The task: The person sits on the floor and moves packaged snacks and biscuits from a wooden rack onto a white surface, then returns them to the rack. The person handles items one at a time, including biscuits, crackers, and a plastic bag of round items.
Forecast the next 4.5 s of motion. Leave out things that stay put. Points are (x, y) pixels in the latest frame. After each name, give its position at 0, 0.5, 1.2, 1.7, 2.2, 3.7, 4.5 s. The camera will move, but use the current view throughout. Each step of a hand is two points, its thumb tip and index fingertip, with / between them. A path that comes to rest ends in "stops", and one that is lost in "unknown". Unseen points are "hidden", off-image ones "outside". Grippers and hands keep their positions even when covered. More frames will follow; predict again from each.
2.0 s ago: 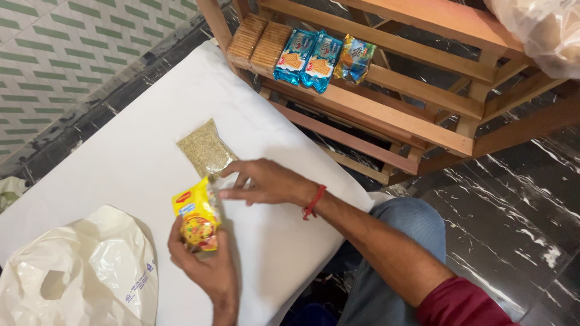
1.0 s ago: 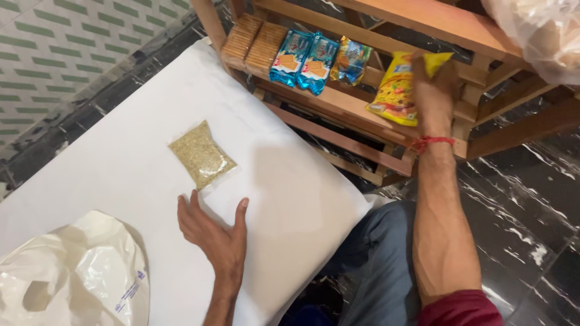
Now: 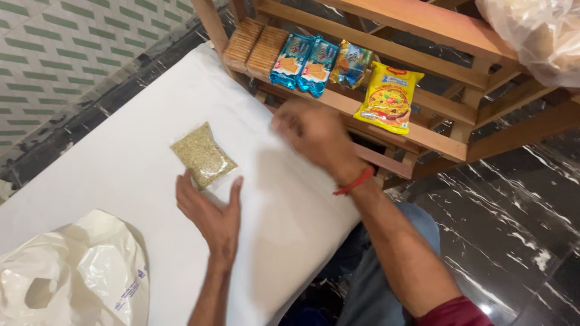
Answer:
clear packet of greenish seeds: (205, 157) (217, 141) (446, 106) (449, 98) (437, 103) (432, 112) (432, 112)
left hand: (243, 180)/(186, 172) (223, 153)/(198, 130) (439, 128)/(439, 89) (487, 155)/(465, 83) (464, 165)/(460, 91) (464, 182)/(456, 134) outside/(182, 309)
right hand: (278, 128)/(278, 118) (249, 209)/(256, 195) (243, 212)/(246, 202) (246, 208)/(249, 199) (244, 209)/(247, 198) (235, 207)/(240, 200) (236, 225)/(247, 223)

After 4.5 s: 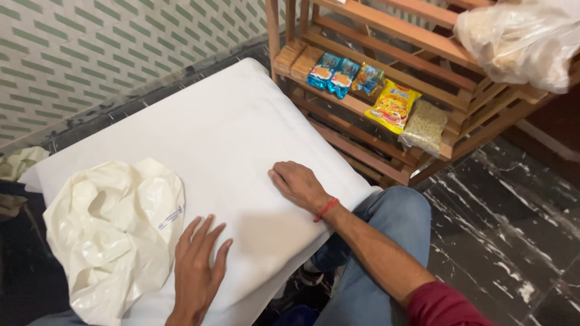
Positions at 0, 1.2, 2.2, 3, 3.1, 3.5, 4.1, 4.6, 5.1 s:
clear plastic bag of potatoes: (518, 43) (518, 43) (518, 43) (518, 43) (518, 43) (509, 17) outside outside (225, 99)
left hand: (226, 243)/(222, 226) (265, 256)/(246, 262) (268, 250)/(251, 255) (271, 247)/(255, 254) (269, 247)/(252, 255) (266, 249)/(250, 257) (267, 251)/(250, 259) stops
right hand: (271, 173)/(278, 177) (278, 197)/(282, 197) (276, 195)/(280, 195) (377, 90)/(377, 84) (444, 31)/(460, 12) (500, 2)/outside outside outside (207, 44)/(192, 35)

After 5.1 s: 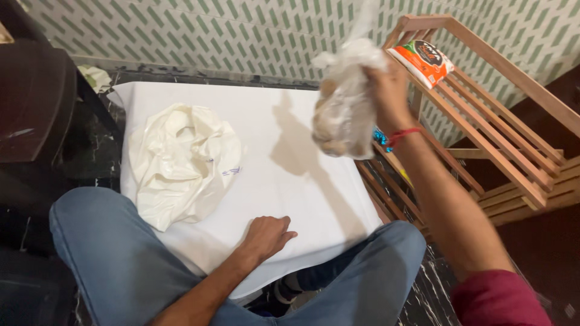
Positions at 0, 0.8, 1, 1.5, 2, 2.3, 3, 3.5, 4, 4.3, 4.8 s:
clear plastic bag of potatoes: (346, 104) (264, 130) stops
right hand: (365, 67)/(357, 58) (278, 148)/(285, 130) (284, 153)/(298, 127) (374, 169)/(383, 159) (419, 193)/(410, 196) (437, 202)/(426, 204) (427, 200)/(422, 201) (426, 203)/(421, 201) (426, 204)/(421, 202) (424, 202)/(419, 202) (425, 199)/(420, 201)

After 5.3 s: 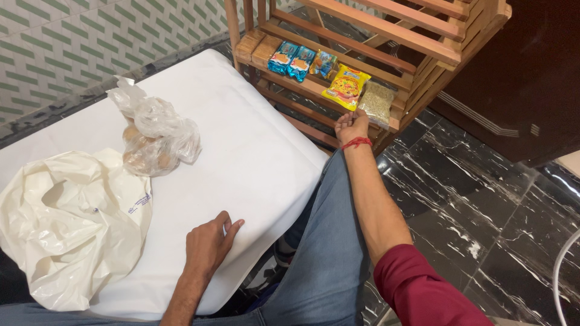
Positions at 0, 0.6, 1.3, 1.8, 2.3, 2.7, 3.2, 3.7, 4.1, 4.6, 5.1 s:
clear packet of greenish seeds: (376, 103) (376, 103) (376, 103) (374, 102) (374, 103) (374, 104) (374, 103) (375, 102) (382, 102) (317, 99) (207, 83)
right hand: (358, 108)/(354, 112) (358, 105)/(353, 110) (357, 114)/(354, 112) (371, 111)/(364, 115) (366, 111)/(363, 115) (366, 111)/(363, 115) (366, 110)/(363, 115) (368, 109)/(365, 113) (375, 103)/(377, 102) (326, 104)/(324, 97) (226, 91)/(221, 92)

